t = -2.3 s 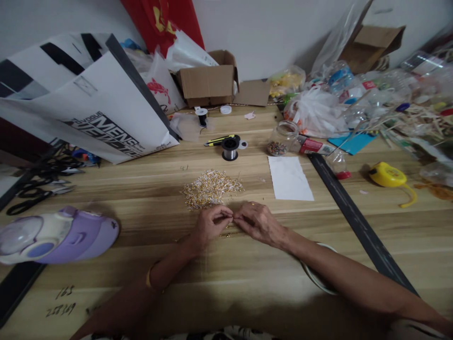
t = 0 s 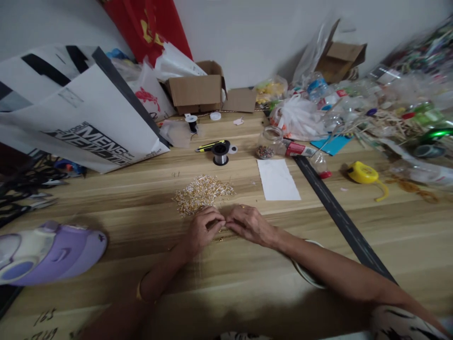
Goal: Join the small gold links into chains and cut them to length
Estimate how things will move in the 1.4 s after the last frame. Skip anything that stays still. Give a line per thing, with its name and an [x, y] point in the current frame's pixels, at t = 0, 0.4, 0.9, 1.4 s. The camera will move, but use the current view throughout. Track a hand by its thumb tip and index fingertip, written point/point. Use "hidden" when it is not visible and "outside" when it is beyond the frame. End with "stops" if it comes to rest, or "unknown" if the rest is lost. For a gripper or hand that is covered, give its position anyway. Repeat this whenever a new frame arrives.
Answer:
thin gold link chain: [225, 222] [224, 220] [218, 221] [214, 218]
left hand: [225, 221]/[226, 225] [222, 221]/[222, 225] [220, 220]/[219, 224] [215, 218]/[216, 222]
right hand: [227, 226]/[229, 226] [235, 208]/[234, 213] [252, 191]/[251, 198] [290, 258]/[273, 242]

